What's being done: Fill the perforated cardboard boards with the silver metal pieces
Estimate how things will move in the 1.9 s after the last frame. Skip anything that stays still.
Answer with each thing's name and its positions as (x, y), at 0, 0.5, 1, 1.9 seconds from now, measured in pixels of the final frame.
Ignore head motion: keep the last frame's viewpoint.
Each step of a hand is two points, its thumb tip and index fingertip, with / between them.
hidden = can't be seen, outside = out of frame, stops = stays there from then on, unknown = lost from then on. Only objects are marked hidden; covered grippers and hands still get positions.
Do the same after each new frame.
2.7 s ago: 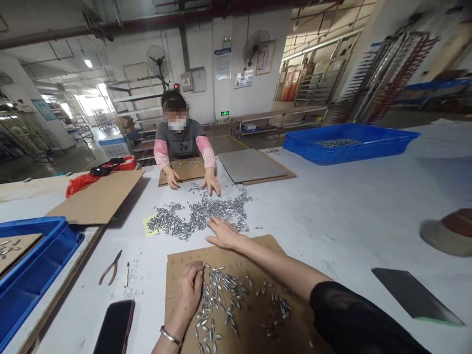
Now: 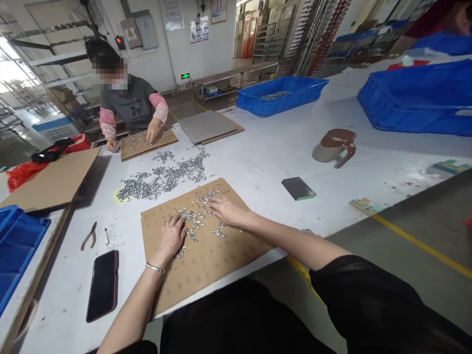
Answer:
cluster of silver metal pieces: (192, 222) (188, 229) (192, 231) (188, 236)
handful of silver metal pieces: (209, 200) (214, 201) (208, 200) (216, 208)
left hand: (185, 228)/(186, 220) (182, 231)/(186, 224) (181, 224)/(184, 218) (179, 247)/(182, 237)
right hand: (216, 212)/(210, 209) (194, 230)/(189, 221) (210, 211)/(205, 203) (198, 251)/(190, 238)

